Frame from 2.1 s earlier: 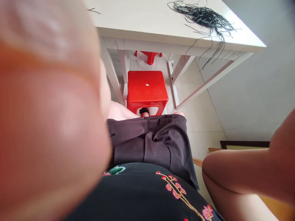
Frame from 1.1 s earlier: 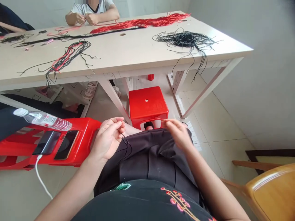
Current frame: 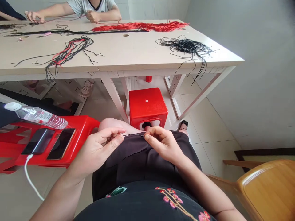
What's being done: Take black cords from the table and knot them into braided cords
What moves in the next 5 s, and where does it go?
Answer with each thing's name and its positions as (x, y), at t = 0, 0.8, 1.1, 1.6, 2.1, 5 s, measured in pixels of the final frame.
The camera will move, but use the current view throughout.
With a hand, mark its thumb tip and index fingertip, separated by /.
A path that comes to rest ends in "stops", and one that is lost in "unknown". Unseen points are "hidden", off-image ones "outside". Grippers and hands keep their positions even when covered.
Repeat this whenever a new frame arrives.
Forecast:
thin black cord: (134, 134) (140, 140) (142, 142) (143, 138) (143, 136) hidden
left hand: (124, 135)/(124, 133) (141, 144)/(144, 138) (139, 145)/(139, 145) (140, 140)/(139, 139) (140, 139)/(141, 128) unknown

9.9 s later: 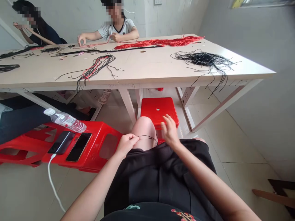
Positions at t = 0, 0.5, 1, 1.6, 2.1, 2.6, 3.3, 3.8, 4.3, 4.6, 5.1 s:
thin black cord: (146, 138) (139, 134) (139, 129) (138, 125) stops
left hand: (139, 138)/(138, 142) (138, 133)/(137, 136) (138, 129)/(136, 131) (137, 125)/(135, 127) (136, 126)/(135, 127) (134, 131)/(133, 126) (135, 128)/(135, 127) (132, 126)/(133, 121) (134, 128)/(133, 125) (133, 127)/(133, 123) (138, 128)/(138, 123)
right hand: (162, 124)/(162, 117) (140, 125)/(142, 115) (141, 116)/(143, 109) (138, 108)/(143, 104) (138, 107)/(141, 111) (138, 107)/(141, 112) (138, 108)/(141, 113) (138, 109)/(140, 114) stops

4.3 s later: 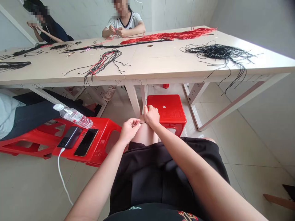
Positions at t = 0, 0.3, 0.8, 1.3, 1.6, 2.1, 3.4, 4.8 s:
thin black cord: (143, 123) (143, 123) (145, 123) (145, 121) hidden hidden (145, 145) (150, 138)
left hand: (140, 124)/(140, 122) (139, 123)/(139, 119) (145, 124)/(145, 120) (144, 124)/(147, 118) (145, 124)/(148, 118) (145, 124)/(145, 121) (142, 145)/(141, 143) (140, 141)/(137, 139)
right hand: (145, 106)/(146, 111) (146, 106)/(146, 111) (146, 106)/(147, 112) (146, 106)/(147, 112) (146, 107)/(147, 113) (146, 106)/(146, 113) (150, 147)/(150, 147) (163, 129)/(161, 129)

